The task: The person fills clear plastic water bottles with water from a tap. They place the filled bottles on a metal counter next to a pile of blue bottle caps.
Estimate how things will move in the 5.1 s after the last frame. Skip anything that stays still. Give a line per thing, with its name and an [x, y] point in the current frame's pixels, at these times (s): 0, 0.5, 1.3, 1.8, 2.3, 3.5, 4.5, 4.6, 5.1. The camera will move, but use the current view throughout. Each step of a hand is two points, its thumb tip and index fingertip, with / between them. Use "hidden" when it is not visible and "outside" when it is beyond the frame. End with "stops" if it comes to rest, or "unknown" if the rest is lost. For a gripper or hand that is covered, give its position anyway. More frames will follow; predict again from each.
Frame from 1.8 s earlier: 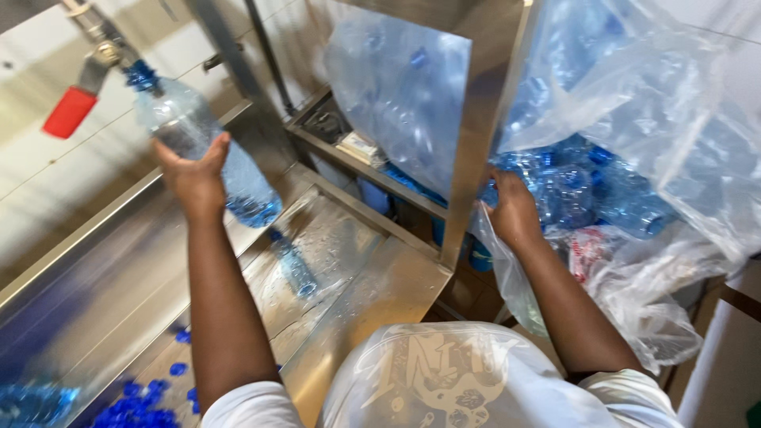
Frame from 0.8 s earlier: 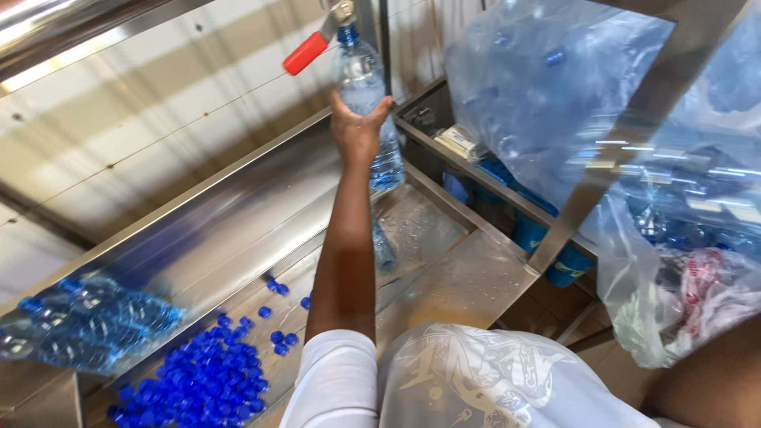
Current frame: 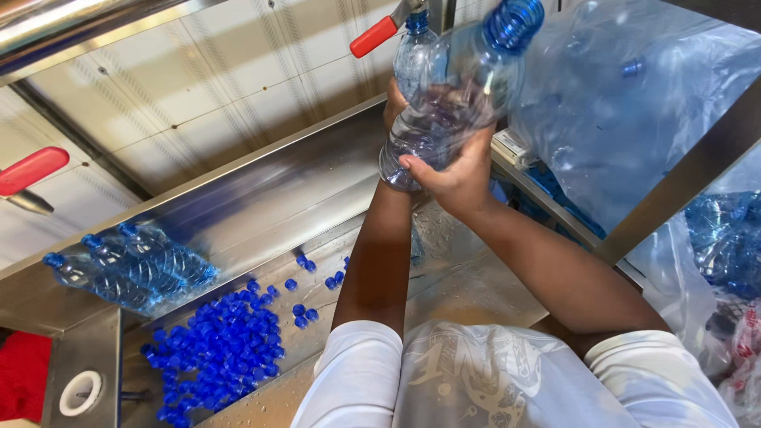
clear blue plastic bottle: [415, 69] [420, 103] [390, 121] [381, 118] [355, 132] [200, 238] [210, 244] stops
clear blue plastic bottle: [458, 97] [500, 91] [452, 88] [448, 91] [437, 98] [458, 115] [420, 103] stops
large clear plastic bag of bottles: [708, 244] [708, 244] [708, 244] [708, 244] [708, 244] [708, 244] outside outside [716, 256]
left hand: [457, 88]/[395, 66] [456, 89]/[397, 70] [424, 129]/[378, 108] [416, 119]/[369, 87] [379, 141]/[330, 120] [206, 224]/[159, 248] [447, 98]/[406, 77] [447, 98]/[408, 75] [453, 99]/[395, 81]
right hand: [404, 166]/[470, 99] [468, 127]/[525, 78] [450, 127]/[470, 67] [442, 133]/[466, 76] [419, 128]/[451, 78] [435, 154]/[490, 107] [676, 303]/[682, 279] [644, 316]/[642, 280] [663, 267]/[670, 226]

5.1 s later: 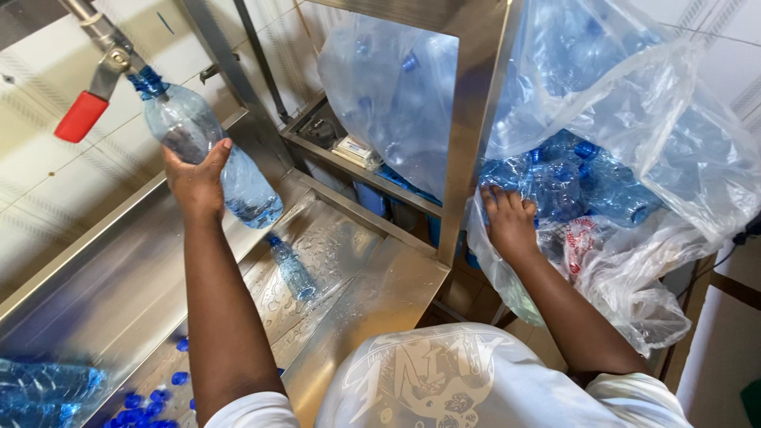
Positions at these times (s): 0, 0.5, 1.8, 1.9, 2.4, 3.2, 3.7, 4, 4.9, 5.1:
clear blue plastic bottle: [209, 150] [207, 150] [193, 159] [191, 157] [196, 155] [201, 151] [197, 154] [171, 164] [165, 162] [141, 189]
clear blue plastic bottle: hidden [569, 218] [271, 125] [268, 120] [261, 117] [272, 121] [271, 111] [259, 120] [256, 126] [244, 131]
left hand: [243, 135]/[174, 132] [236, 138]/[166, 138] [240, 133]/[188, 127] [237, 134]/[187, 128] [240, 133]/[191, 128] [244, 134]/[187, 129] [242, 146]/[197, 141] [223, 162]/[154, 154] [219, 170]/[149, 150] [195, 195]/[128, 185]
right hand: [491, 220]/[481, 186] [588, 260]/[637, 203] [272, 198]/[293, 154] [276, 195]/[296, 131] [264, 182]/[281, 118] [282, 172]/[289, 112] [299, 156]/[292, 96] [281, 165]/[271, 105] [281, 175]/[277, 116] [254, 185]/[257, 124]

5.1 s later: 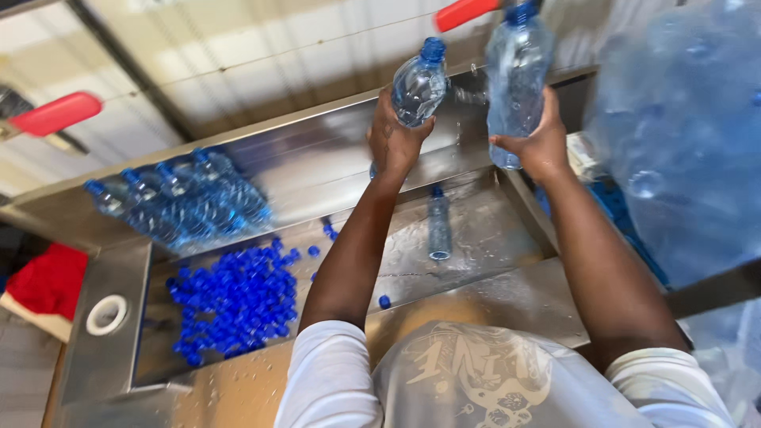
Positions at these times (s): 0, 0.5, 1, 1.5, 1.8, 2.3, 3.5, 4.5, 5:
clear blue plastic bottle: [415, 95] [264, 179] [260, 172] hidden hidden hidden [260, 181] stops
clear blue plastic bottle: [517, 83] [522, 97] [534, 102] [517, 97] [478, 84] [473, 97] [472, 88] [489, 91] [490, 92]
clear blue plastic bottle: hidden hidden hidden hidden hidden hidden outside [552, 98] [552, 96]
large clear plastic bag of bottles: [728, 351] [728, 351] [728, 351] [728, 351] [728, 351] outside outside stops
left hand: [435, 121]/[393, 84] [266, 171]/[228, 173] [275, 154]/[223, 174] [556, 103]/[510, 79] [514, 85]/[445, 65] [496, 88]/[470, 55] [510, 89]/[440, 58] [533, 98]/[462, 60] [528, 100]/[484, 61]
right hand: [488, 139]/[534, 82] [492, 136]/[541, 101] [488, 146]/[563, 111] [465, 156]/[530, 93] [578, 226]/[614, 202] outside outside [507, 138]/[594, 62] [516, 131]/[581, 66]

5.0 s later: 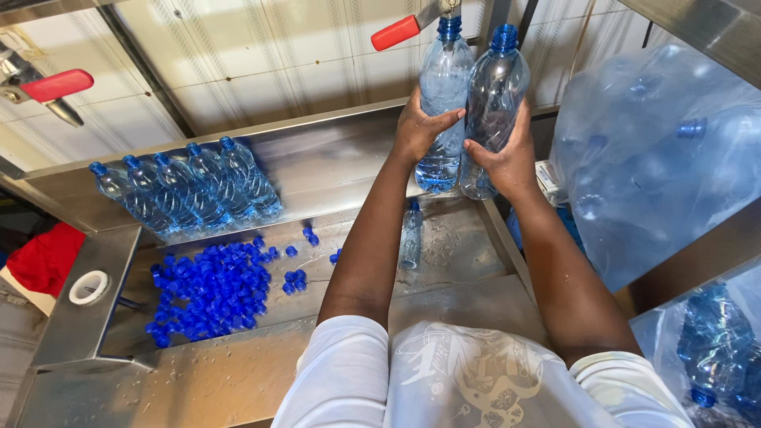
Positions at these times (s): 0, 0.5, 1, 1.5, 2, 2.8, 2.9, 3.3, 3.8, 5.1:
clear blue plastic bottle: [442, 107] [449, 110] [451, 111] [446, 103] [417, 114] [425, 104] [425, 105] [315, 150] [283, 166] [287, 180]
clear blue plastic bottle: [493, 113] [496, 122] [501, 121] [511, 98] [479, 95] [487, 104] [485, 106] [456, 112] [475, 118] [443, 114]
left hand: [470, 114]/[441, 81] [470, 117]/[441, 97] [470, 120]/[436, 100] [467, 115]/[435, 92] [435, 135]/[401, 107] [439, 132]/[407, 98] [437, 133]/[405, 99] [323, 152]/[301, 145] [278, 163]/[255, 163] [463, 103]/[437, 70]
right hand: [463, 142]/[518, 89] [455, 165]/[517, 113] [468, 158]/[521, 110] [498, 148]/[540, 93] [467, 143]/[501, 86] [471, 153]/[509, 97] [469, 153]/[507, 98] [424, 146]/[459, 107] [447, 151]/[476, 115] [600, 313]/[610, 291]

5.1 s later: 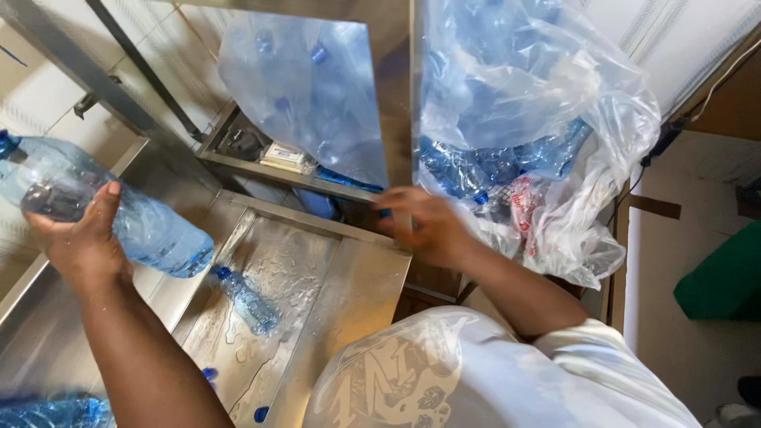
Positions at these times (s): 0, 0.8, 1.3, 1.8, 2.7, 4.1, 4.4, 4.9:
clear blue plastic bottle: [107, 204] [102, 203] [97, 204] [77, 208] [91, 210] [86, 216] [79, 222] [47, 244]
clear blue plastic bottle: hidden hidden [461, 162] [204, 263] [242, 343] [176, 150] [172, 150] [132, 173]
large clear plastic bag of bottles: [535, 137] [542, 117] [409, 229] stops
left hand: [114, 179]/[39, 174] [115, 180]/[47, 176] [124, 176]/[48, 185] [122, 175]/[50, 180] [123, 164]/[32, 179] [125, 175]/[60, 181] [127, 191]/[46, 194] [111, 219]/outside
right hand: [385, 229]/[376, 209] [421, 162]/[438, 136] [470, 204]/[493, 128] [281, 264]/[295, 142] [224, 321]/[203, 253] [213, 221]/[198, 134] [217, 201]/[188, 125] [191, 230]/[154, 148]

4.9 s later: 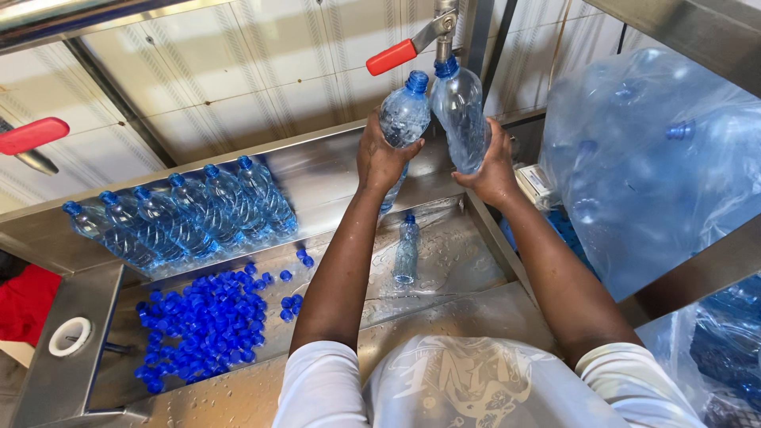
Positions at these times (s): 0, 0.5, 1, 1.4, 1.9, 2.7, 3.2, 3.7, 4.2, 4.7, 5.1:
clear blue plastic bottle: [403, 125] [420, 114] [346, 156] [301, 181] [298, 188] stops
clear blue plastic bottle: [460, 117] [480, 121] [457, 123] [472, 129] [464, 129] [425, 124] [426, 135] [431, 125] [436, 121] [429, 122] [425, 125]
large clear plastic bag of bottles: [708, 327] [708, 327] [708, 327] [708, 327] [708, 327] outside outside outside outside outside outside
left hand: [429, 136]/[376, 101] [445, 126]/[396, 86] [369, 157]/[322, 141] [315, 171]/[268, 167] [315, 171]/[274, 184] [447, 135]/[412, 109] [448, 127]/[409, 108] [453, 131]/[428, 107] [460, 134]/[423, 113] [461, 131]/[427, 109] [454, 135]/[422, 108]
right hand: [451, 179]/[488, 111] [471, 182]/[508, 117] [424, 185]/[460, 135] [442, 193]/[464, 162] [446, 181]/[462, 156] [732, 340]/[725, 335] outside [673, 275]/[669, 275] [729, 317]/[695, 280] [658, 304]/[655, 303] [750, 353]/outside

